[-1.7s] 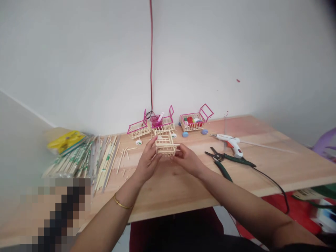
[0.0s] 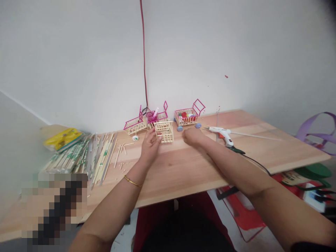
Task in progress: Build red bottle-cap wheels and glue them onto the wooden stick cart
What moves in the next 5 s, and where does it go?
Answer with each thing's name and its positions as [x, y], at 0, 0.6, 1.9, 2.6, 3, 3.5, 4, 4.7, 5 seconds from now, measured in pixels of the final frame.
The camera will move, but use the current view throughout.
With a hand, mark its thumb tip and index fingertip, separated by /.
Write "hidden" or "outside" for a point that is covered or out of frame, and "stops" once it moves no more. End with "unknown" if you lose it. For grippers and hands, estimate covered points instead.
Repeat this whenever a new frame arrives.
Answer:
unpainted wooden stick cart: [164, 132] [157, 129] [175, 122] [175, 122] [172, 123] [172, 123] [173, 122] [161, 131] [157, 138]
pink-rimmed cart with white wheels: [135, 126] [135, 126] [135, 126] [135, 126] [135, 125] [120, 132] [113, 131] stops
bunch of short stick offcuts: [121, 151] [121, 151] [121, 151] hidden hidden hidden hidden hidden [114, 149]
left hand: [162, 138]/[162, 135] [148, 132]/[147, 131] [167, 160]/[161, 144] [150, 140]/[148, 139] [148, 136]/[149, 134] [137, 141]/[137, 139] [147, 135]/[150, 131] [141, 139]/[141, 139] [134, 148]/[132, 151]
right hand: [186, 139]/[185, 140] [162, 146]/[164, 143] [176, 130]/[181, 126] [176, 130]/[182, 126] [175, 131]/[181, 127] [175, 131]/[181, 128] [175, 130]/[181, 126] [168, 145]/[169, 137] [166, 147]/[165, 141]

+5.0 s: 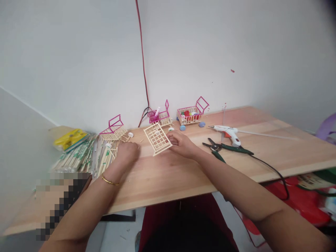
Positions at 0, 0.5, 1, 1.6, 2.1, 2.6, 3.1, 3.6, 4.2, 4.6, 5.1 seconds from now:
unpainted wooden stick cart: [158, 138] [159, 135] [160, 134] [161, 133] [162, 131] [162, 131] [159, 135] [160, 135] [160, 137] [160, 135] [157, 141]
pink-rimmed cart with white wheels: [114, 132] [114, 132] [115, 133] [126, 124] [137, 123] [141, 121] [140, 124] [140, 124] [136, 126] stops
bunch of short stick offcuts: [114, 149] [114, 154] [113, 159] stops
right hand: [167, 147]/[166, 141] [168, 146]/[168, 139] [168, 145]/[168, 137] [168, 144]/[169, 136] [169, 142]/[170, 134] [169, 142]/[169, 134] [168, 145]/[167, 137] [168, 145]/[168, 138] [168, 146]/[167, 139] [169, 144]/[166, 135] [172, 141]/[166, 137]

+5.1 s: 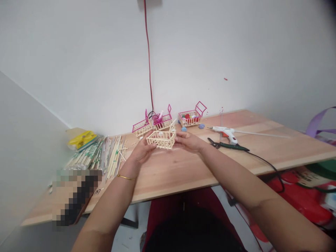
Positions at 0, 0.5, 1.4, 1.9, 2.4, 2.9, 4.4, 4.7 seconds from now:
unpainted wooden stick cart: [162, 139] [165, 139] [169, 131] [169, 132] [168, 131] [167, 132] [166, 139] [166, 139]
bunch of short stick offcuts: [122, 153] [122, 153] [122, 153] [122, 153] [122, 153] [120, 146] [123, 153] [123, 153]
left hand: [157, 144]/[155, 130] [163, 151]/[158, 132] [136, 132]/[141, 138] [167, 156]/[165, 144] [153, 158]/[148, 147] [138, 157]/[134, 148] [162, 150]/[157, 134] [162, 151]/[157, 132]
right hand: [176, 138]/[170, 135] [173, 149]/[168, 131] [176, 139]/[172, 126] [175, 139]/[172, 128] [175, 138]/[171, 127] [174, 139]/[171, 126] [174, 149]/[169, 133] [173, 150]/[169, 134]

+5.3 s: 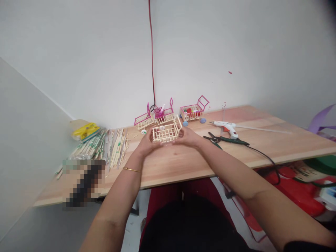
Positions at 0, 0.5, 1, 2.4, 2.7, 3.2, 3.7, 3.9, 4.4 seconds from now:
unpainted wooden stick cart: [166, 133] [165, 133] [160, 127] [166, 130] [167, 127] [168, 130] [166, 129] [165, 132] [161, 133]
left hand: [164, 146]/[159, 127] [164, 145]/[159, 129] [155, 134]/[157, 127] [163, 140]/[155, 123] [158, 136]/[154, 126] [159, 137]/[159, 129] [157, 137]/[156, 126] [156, 138]/[156, 127] [156, 142]/[155, 128]
right hand: [173, 144]/[169, 126] [172, 144]/[169, 128] [172, 138]/[171, 124] [172, 139]/[170, 124] [176, 130]/[173, 121] [179, 125]/[175, 123] [175, 132]/[174, 127] [173, 135]/[172, 128] [172, 137]/[173, 130]

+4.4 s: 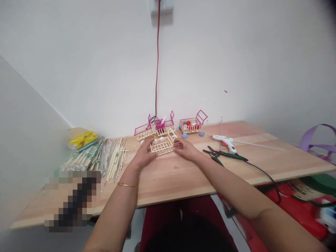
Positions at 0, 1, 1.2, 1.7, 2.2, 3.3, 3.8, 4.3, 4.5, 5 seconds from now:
red bottle cap: [188, 124] [188, 122] [188, 122] [171, 144] [177, 138] [174, 145] [174, 144] [169, 147] [169, 147] [170, 153]
left hand: [157, 154]/[156, 140] [158, 150]/[156, 139] [157, 149]/[157, 140] [160, 152]/[158, 142] [154, 142]/[157, 143] [156, 151]/[154, 147] [158, 149]/[153, 140] [167, 147]/[169, 144] [167, 148]/[167, 144] [159, 145]/[157, 143]
right hand: [173, 150]/[174, 143] [189, 127]/[189, 125] [189, 122]/[190, 122] [172, 148]/[168, 142] [180, 138]/[178, 139] [175, 148]/[174, 142] [175, 148]/[173, 144] [172, 152]/[171, 151] [171, 152]/[170, 148] [171, 157]/[166, 152]

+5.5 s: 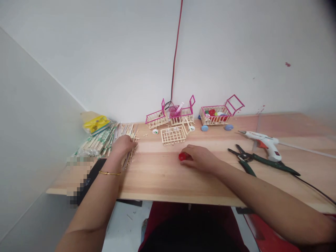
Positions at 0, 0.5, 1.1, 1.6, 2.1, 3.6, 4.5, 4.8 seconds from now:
unpainted wooden stick cart: [174, 134] [174, 134] [174, 134] [174, 134] [174, 133] [183, 136] stops
thin wooden stick: [133, 140] [137, 135] [155, 137] [177, 140] [180, 134] [181, 137] stops
left hand: [136, 143]/[132, 147] [139, 131]/[137, 136] [159, 134]/[155, 135] [180, 139]/[175, 142] [168, 144]/[168, 124] [175, 132]/[174, 131] [175, 132]/[174, 131] [171, 129]/[172, 127]
right hand: [183, 162]/[183, 158] [183, 163]/[183, 158] [185, 162]/[186, 158] [182, 152]/[179, 153] [186, 147]/[186, 147] [189, 141]/[189, 143] [193, 145]/[195, 147] [192, 145]/[194, 146]

